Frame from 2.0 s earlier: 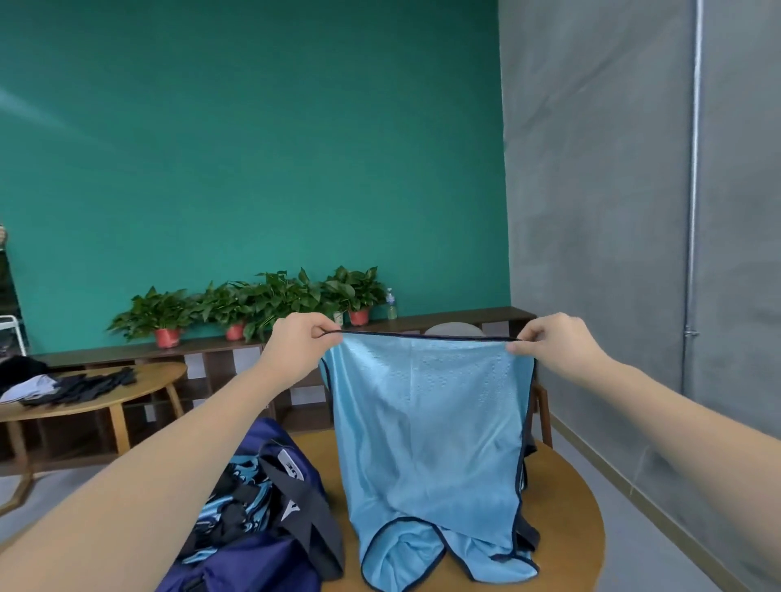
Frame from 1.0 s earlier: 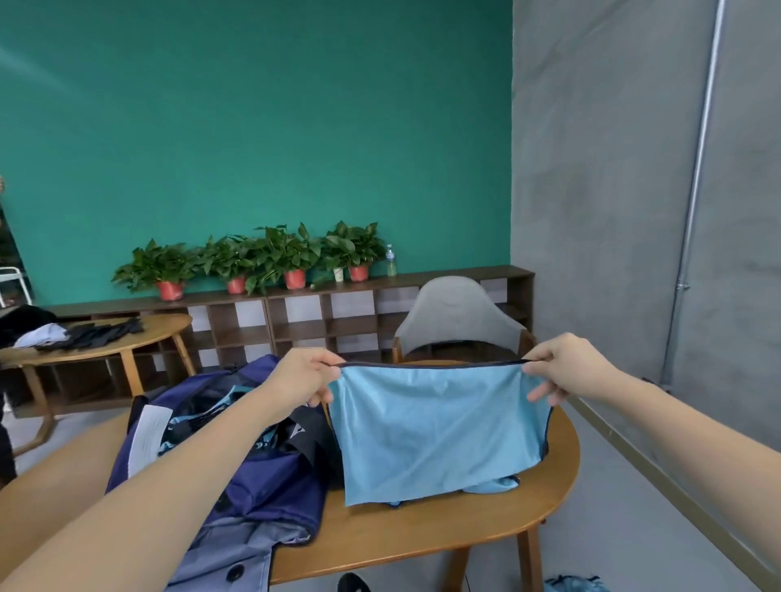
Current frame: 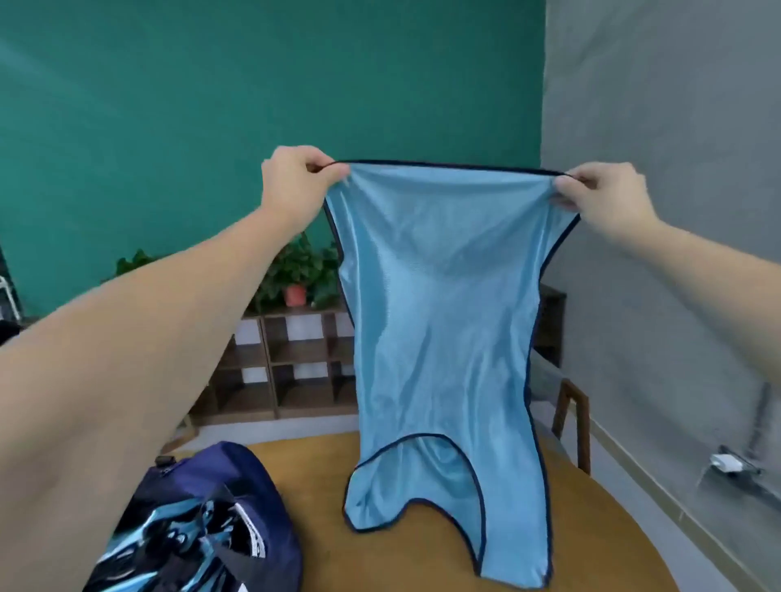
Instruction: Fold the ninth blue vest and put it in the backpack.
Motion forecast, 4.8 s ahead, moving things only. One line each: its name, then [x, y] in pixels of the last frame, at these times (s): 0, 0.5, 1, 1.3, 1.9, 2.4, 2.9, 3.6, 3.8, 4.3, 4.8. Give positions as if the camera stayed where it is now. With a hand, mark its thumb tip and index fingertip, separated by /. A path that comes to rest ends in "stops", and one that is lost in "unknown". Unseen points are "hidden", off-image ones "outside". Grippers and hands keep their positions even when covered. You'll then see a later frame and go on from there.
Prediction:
light blue vest with black trim: [445, 348] [464, 462] outside outside outside [474, 575] [468, 555] outside outside outside outside
left hand: [347, 169]/[341, 179] [321, 461]/[313, 461] outside outside [407, 480]/[411, 476] [413, 457]/[411, 443] [401, 421]/[399, 426] outside outside outside outside
right hand: [559, 182]/[554, 196] [617, 448]/[619, 456] outside outside [527, 488]/[551, 523] [497, 452]/[495, 438] [511, 419]/[511, 414] outside outside outside outside

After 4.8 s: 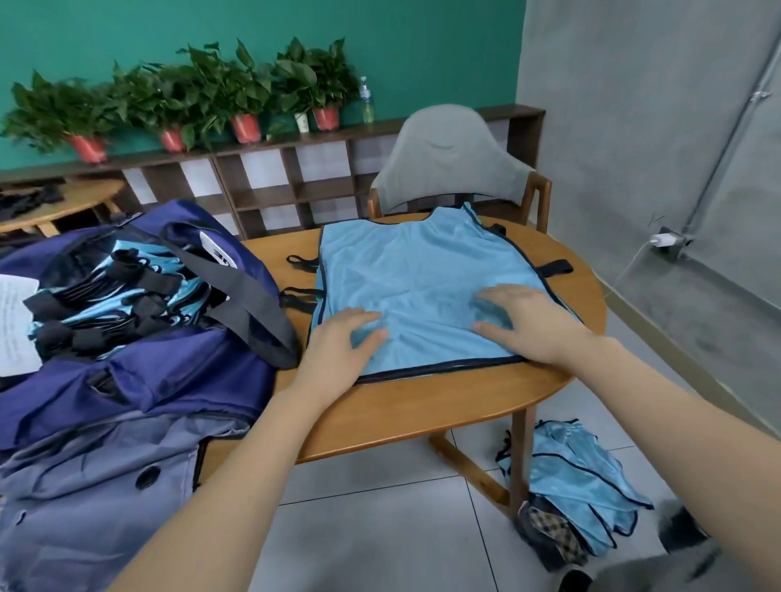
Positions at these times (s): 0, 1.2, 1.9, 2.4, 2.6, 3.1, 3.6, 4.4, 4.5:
light blue vest with black trim: [427, 293] [430, 288] [431, 287] [431, 292] [431, 293] [427, 293] [432, 299] [434, 320] [441, 318]
left hand: [385, 331]/[381, 314] [440, 363]/[434, 356] [390, 341]/[405, 332] [330, 364]/[346, 360] [313, 363]/[324, 359] [292, 363]/[321, 361] [331, 424]/[326, 381] [281, 384]/[286, 379] [258, 332]/[268, 323]
right hand: [473, 321]/[478, 297] [447, 365]/[449, 369] [468, 340]/[459, 330] [534, 335]/[521, 325] [534, 352]/[520, 346] [557, 346]/[538, 341] [557, 392]/[553, 358] [615, 364]/[600, 349] [639, 325]/[620, 309]

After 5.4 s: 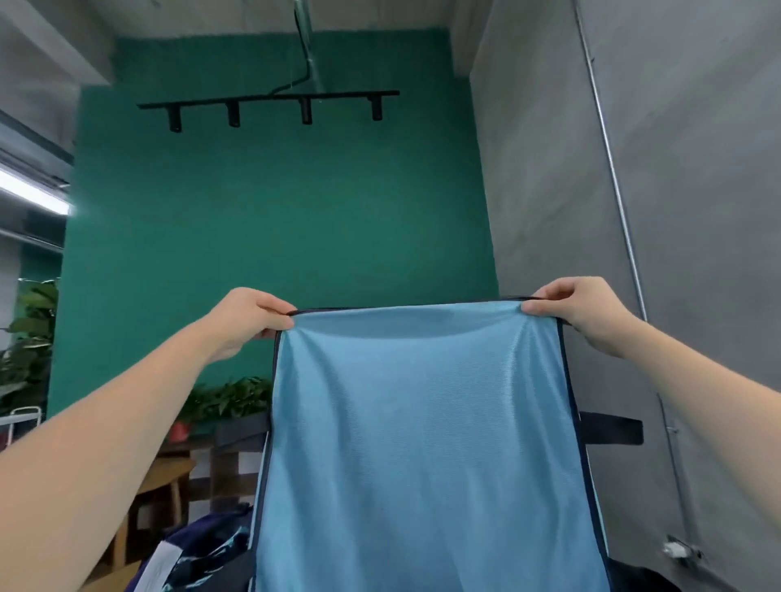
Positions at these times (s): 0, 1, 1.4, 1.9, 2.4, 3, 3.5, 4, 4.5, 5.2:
light blue vest with black trim: [425, 470] [415, 549] [423, 564] [412, 409] [417, 467] outside outside outside outside outside
left hand: [290, 327]/[293, 317] [331, 432]/[325, 428] [342, 470]/[336, 465] [336, 339]/[342, 338] [336, 456]/[342, 453] outside [376, 529]/[372, 538] [362, 577]/[365, 571] outside [364, 562]/[357, 549]
right hand: [521, 311]/[533, 308] [482, 421]/[484, 420] [462, 449]/[466, 449] [457, 332]/[462, 332] [479, 440]/[486, 440] outside [493, 525]/[494, 527] [509, 561]/[501, 548] outside/[474, 590] [386, 558]/[393, 553]

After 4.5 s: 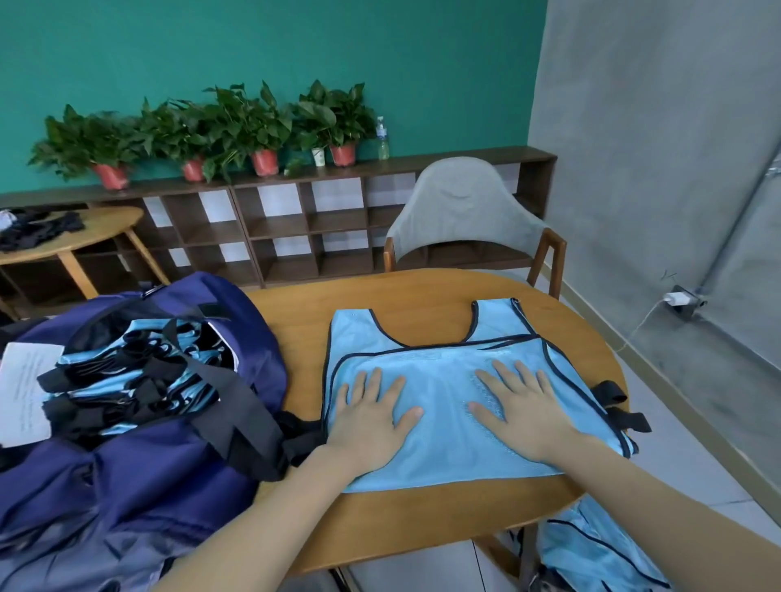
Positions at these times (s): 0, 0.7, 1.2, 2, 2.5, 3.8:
light blue vest with black trim: [449, 409] [459, 427] [434, 409] [437, 417] [464, 419] [460, 404]
left hand: [418, 408]/[400, 374] [339, 334]/[331, 320] [346, 331]/[335, 306] [339, 332]/[345, 326] [376, 348]/[376, 345] [345, 346]/[346, 347]
right hand: [474, 404]/[479, 368] [368, 331]/[377, 323] [361, 326]/[357, 314] [368, 330]/[371, 318] [414, 345]/[417, 339] [531, 329]/[541, 335]

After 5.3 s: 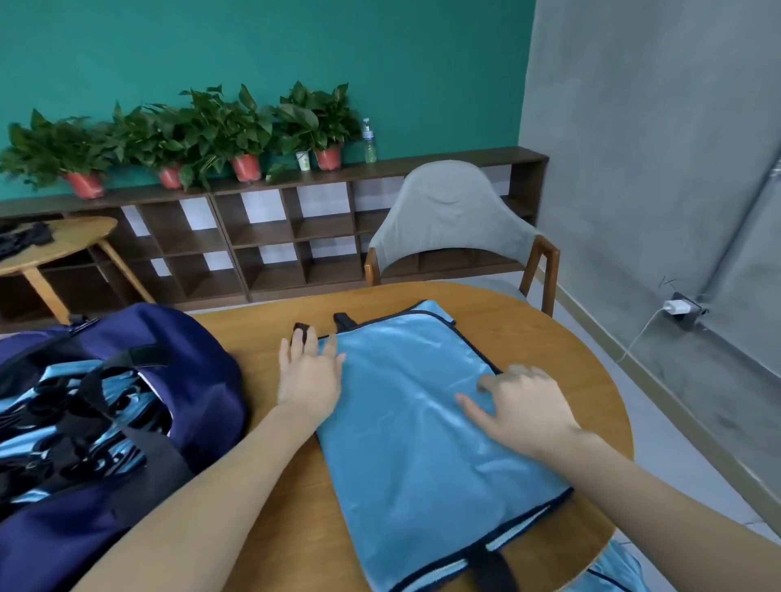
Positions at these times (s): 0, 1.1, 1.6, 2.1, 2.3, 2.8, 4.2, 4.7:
light blue vest with black trim: [425, 439] [406, 430] [421, 506] outside [433, 578] [431, 522] [412, 500] [417, 497]
left hand: [340, 355]/[329, 333] [380, 516]/[379, 497] outside outside [294, 528]/[307, 518] [324, 478]/[332, 477] [331, 427]/[320, 403] [351, 447]/[332, 394]
right hand: [461, 394]/[491, 402] [494, 509]/[488, 490] outside/[528, 561] outside [517, 511]/[515, 500] [484, 467]/[486, 460] [358, 425]/[380, 399] [367, 430]/[375, 375]

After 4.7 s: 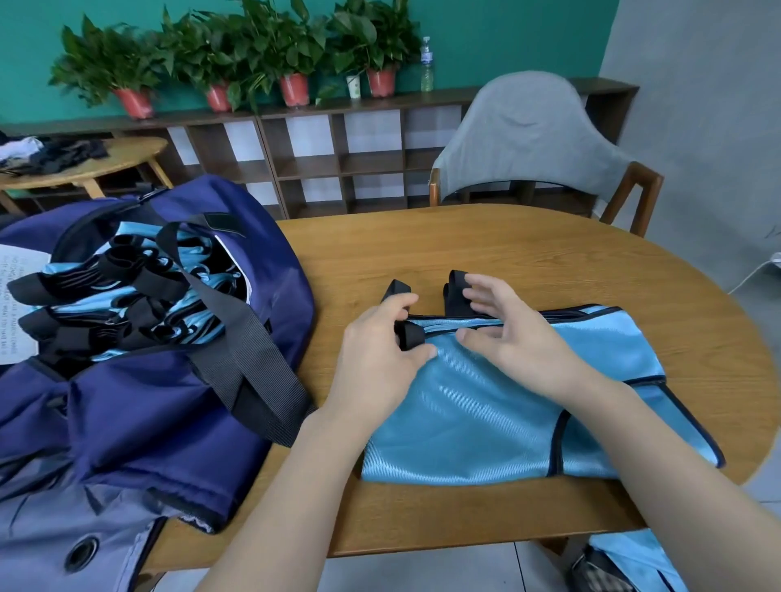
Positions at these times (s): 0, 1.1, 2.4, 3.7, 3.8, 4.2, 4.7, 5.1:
light blue vest with black trim: [512, 403] [511, 384] [518, 398] [510, 394] [507, 394] [491, 394] [513, 387] [514, 387]
left hand: [436, 345]/[417, 288] [551, 406]/[456, 344] [540, 578]/[508, 463] [436, 337]/[437, 324] [435, 341]/[441, 323] [435, 349]/[457, 351] [467, 431]/[469, 419] [468, 435]/[488, 432]
right hand: [456, 329]/[465, 274] [490, 337]/[472, 318] [622, 571]/[585, 464] [522, 333]/[560, 352] [516, 339]/[541, 343] [499, 356]/[520, 371] [550, 381]/[537, 354] [520, 471]/[513, 457]

